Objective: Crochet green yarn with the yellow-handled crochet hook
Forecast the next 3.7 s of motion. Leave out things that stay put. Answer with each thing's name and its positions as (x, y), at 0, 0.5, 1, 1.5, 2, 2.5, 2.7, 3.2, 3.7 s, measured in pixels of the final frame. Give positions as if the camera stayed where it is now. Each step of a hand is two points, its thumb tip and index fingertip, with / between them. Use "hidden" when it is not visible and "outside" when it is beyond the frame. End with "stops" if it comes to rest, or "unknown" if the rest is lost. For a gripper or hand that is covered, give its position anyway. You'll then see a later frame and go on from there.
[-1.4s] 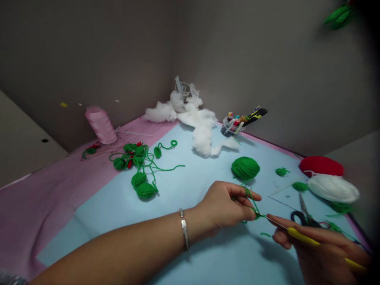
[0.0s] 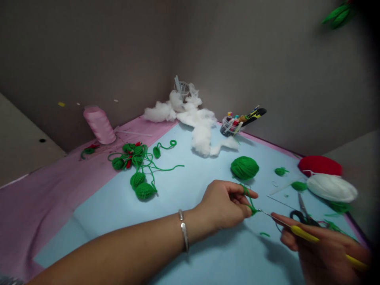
yellow-handled crochet hook: (312, 238) (309, 242) (305, 245) (306, 243) (297, 243) (288, 243) (300, 245) (300, 232) hidden
green yarn crochet piece: (254, 211) (255, 214) (250, 212) (247, 211) (242, 201) (262, 221) (255, 213) (250, 209) (253, 214)
left hand: (253, 215)/(261, 202) (251, 217)/(262, 204) (244, 215)/(262, 207) (241, 215)/(255, 205) (241, 209)/(240, 183) (275, 232)/(260, 198) (271, 230)/(257, 189) (256, 218)/(257, 199) (265, 224)/(262, 197)

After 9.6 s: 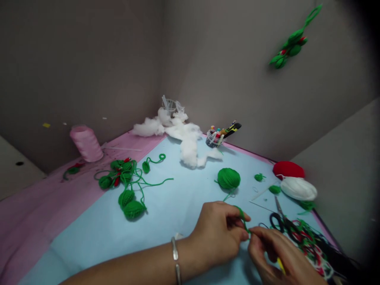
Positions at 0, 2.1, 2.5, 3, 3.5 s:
yellow-handled crochet hook: (278, 260) (270, 246) (273, 236) (267, 229) (293, 238)
green yarn crochet piece: (247, 230) (244, 222) (250, 231) (248, 231) (247, 231)
left hand: (248, 238)/(254, 228) (257, 229)/(246, 213) (270, 252)/(254, 224) (257, 246)/(250, 223) (253, 245)/(253, 226)
right hand: (253, 238)/(251, 236) (261, 247)/(251, 228) (263, 229)/(258, 223) (269, 222)/(263, 226) (287, 233)/(281, 230)

